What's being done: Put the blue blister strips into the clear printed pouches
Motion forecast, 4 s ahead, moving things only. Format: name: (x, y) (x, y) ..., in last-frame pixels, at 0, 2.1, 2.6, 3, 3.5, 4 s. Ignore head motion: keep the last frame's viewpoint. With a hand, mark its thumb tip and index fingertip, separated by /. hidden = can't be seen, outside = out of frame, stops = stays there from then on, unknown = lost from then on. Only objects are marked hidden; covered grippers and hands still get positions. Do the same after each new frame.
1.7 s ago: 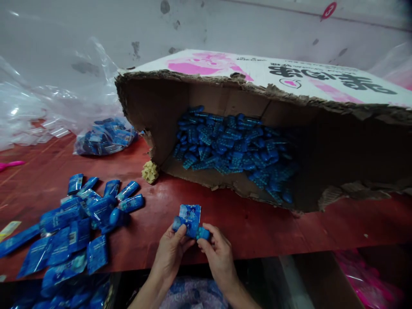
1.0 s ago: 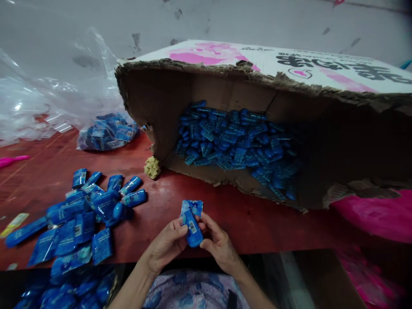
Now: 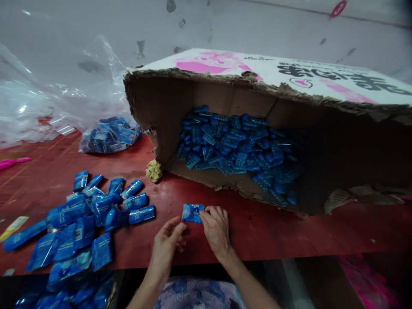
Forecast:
blue printed pouch: (193, 213) hidden (200, 224) (192, 227) (194, 226) (192, 229)
blue blister strip: hidden hidden hidden (272, 215) (245, 231) (214, 236)
right hand: (204, 214)/(200, 217) (260, 191)/(259, 182) (269, 216)/(269, 210) (270, 219)/(274, 213) (248, 239)/(251, 228) (222, 247)/(218, 236)

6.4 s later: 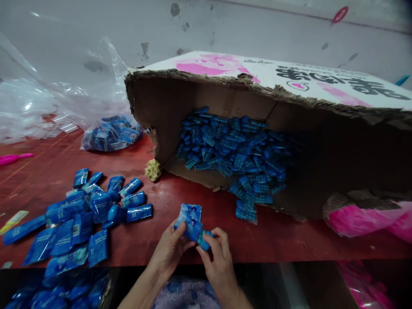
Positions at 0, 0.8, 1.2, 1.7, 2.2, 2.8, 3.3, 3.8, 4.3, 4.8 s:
blue printed pouch: (190, 228) (191, 236) (192, 235) hidden hidden (127, 217) stops
blue blister strip: (202, 238) (193, 244) (195, 241) hidden hidden hidden hidden hidden hidden hidden
blue printed pouch: hidden hidden hidden (189, 213) (189, 213) (189, 212) (193, 222) (196, 222) (191, 225) (189, 222)
blue blister strip: hidden hidden hidden hidden hidden hidden hidden hidden (235, 192) (211, 219)
left hand: (188, 223)/(189, 224) (189, 237)/(202, 227) (192, 234)/(199, 231) (141, 218)/(156, 213) (148, 197)/(140, 188) (182, 220)/(180, 215) (190, 219)/(190, 225) (196, 221)/(194, 228) (190, 222)/(188, 229) (184, 221)/(186, 227)
right hand: (205, 247)/(201, 236) (199, 262)/(203, 215) (201, 252)/(201, 219) (198, 216)/(195, 213) (194, 213)/(194, 212) (197, 216)/(193, 220) (193, 220)/(193, 227) (210, 215)/(211, 219) (234, 193)/(237, 184) (216, 212)/(217, 203)

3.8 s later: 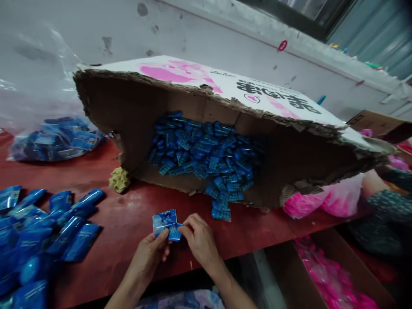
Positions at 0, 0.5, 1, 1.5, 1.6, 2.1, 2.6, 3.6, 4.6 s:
blue printed pouch: (171, 232) (165, 236) (164, 233) (162, 237) (162, 237) (161, 240) (163, 247) (164, 236) (165, 240)
blue blister strip: hidden (210, 195) (186, 226) (184, 229) (184, 230) (171, 243) (163, 256) (169, 239) (169, 242)
left hand: (170, 231)/(168, 239) (163, 233)/(162, 241) (157, 233)/(159, 239) (155, 235)/(159, 243) (154, 236)/(159, 243) (160, 237)/(161, 238) (161, 245)/(169, 236) (163, 235)/(167, 236) (163, 235)/(168, 238)
right hand: (185, 221)/(186, 226) (208, 196)/(211, 186) (191, 217)/(192, 208) (189, 222)/(190, 212) (188, 224)/(190, 214) (175, 247)/(179, 235) (169, 269)/(177, 222) (176, 243)/(177, 233) (173, 250)/(180, 224)

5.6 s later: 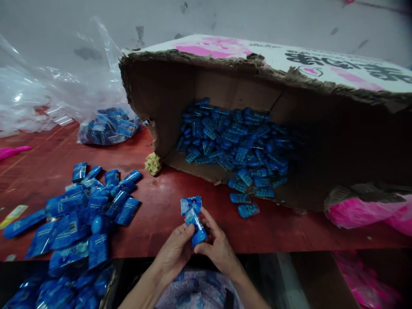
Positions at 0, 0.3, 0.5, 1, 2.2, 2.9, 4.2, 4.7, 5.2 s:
blue printed pouch: (195, 227) (181, 220) (147, 205) hidden hidden hidden hidden hidden hidden
blue blister strip: (198, 233) (185, 225) (150, 209) hidden hidden hidden hidden hidden hidden
pile of filled blue pouches: (79, 217) (79, 217) (79, 217) (85, 218) (96, 200) outside hidden hidden hidden
left hand: (195, 224)/(201, 221) (183, 218)/(188, 214) (139, 211)/(142, 208) (75, 195)/(77, 188) (94, 173)/(98, 169) outside/(13, 303) unknown
right hand: (192, 248)/(201, 209) (187, 234)/(185, 212) (153, 213)/(147, 199) (99, 263)/(99, 219) (104, 195)/(106, 178) outside outside (199, 206)/(195, 203) (203, 209)/(201, 214)

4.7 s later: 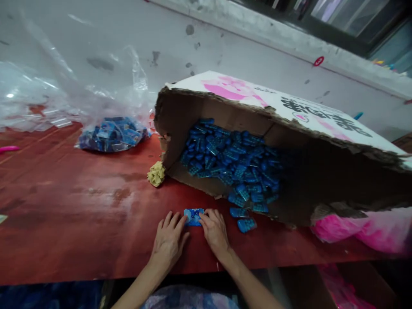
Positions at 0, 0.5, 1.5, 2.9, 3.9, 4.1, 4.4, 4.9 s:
blue printed pouch: (194, 217) (197, 217) (207, 225) (197, 229) (197, 229) (196, 229) (198, 232) (204, 238)
blue blister strip: (238, 212) (238, 212) (238, 212) (219, 223) (211, 233) (204, 239) (204, 241) (205, 245)
left hand: (184, 231)/(185, 218) (199, 227)/(190, 226) (212, 226)/(207, 232) (195, 230)/(198, 233) (199, 228)/(199, 234) (197, 229)/(197, 234) (199, 233)/(202, 232) (206, 245)/(213, 240)
right hand: (203, 219)/(198, 217) (207, 223)/(205, 228) (215, 223)/(216, 236) (229, 225)/(227, 212) (216, 245)/(219, 229) (209, 255)/(209, 241) (213, 247)/(213, 238) (209, 264)/(215, 217)

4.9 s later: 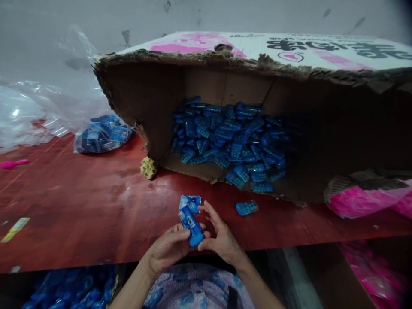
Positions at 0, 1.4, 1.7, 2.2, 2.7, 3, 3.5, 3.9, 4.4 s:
blue blister strip: (194, 232) (190, 224) (190, 223) (189, 227) stops
left hand: (192, 232)/(200, 227) (187, 222)/(197, 227) (186, 221)/(189, 224) (176, 214)/(180, 213) (181, 216)/(183, 219) (183, 217)/(186, 223) (184, 218)/(189, 219) (184, 219)/(188, 223) (181, 218)/(188, 225)
right hand: (197, 250)/(204, 204) (197, 225)/(193, 215) (197, 224)/(195, 214) (193, 231)/(193, 215) (192, 230)/(196, 217) (190, 230)/(194, 224) (191, 234)/(193, 213) (192, 229)/(191, 217) (191, 231)/(191, 219)

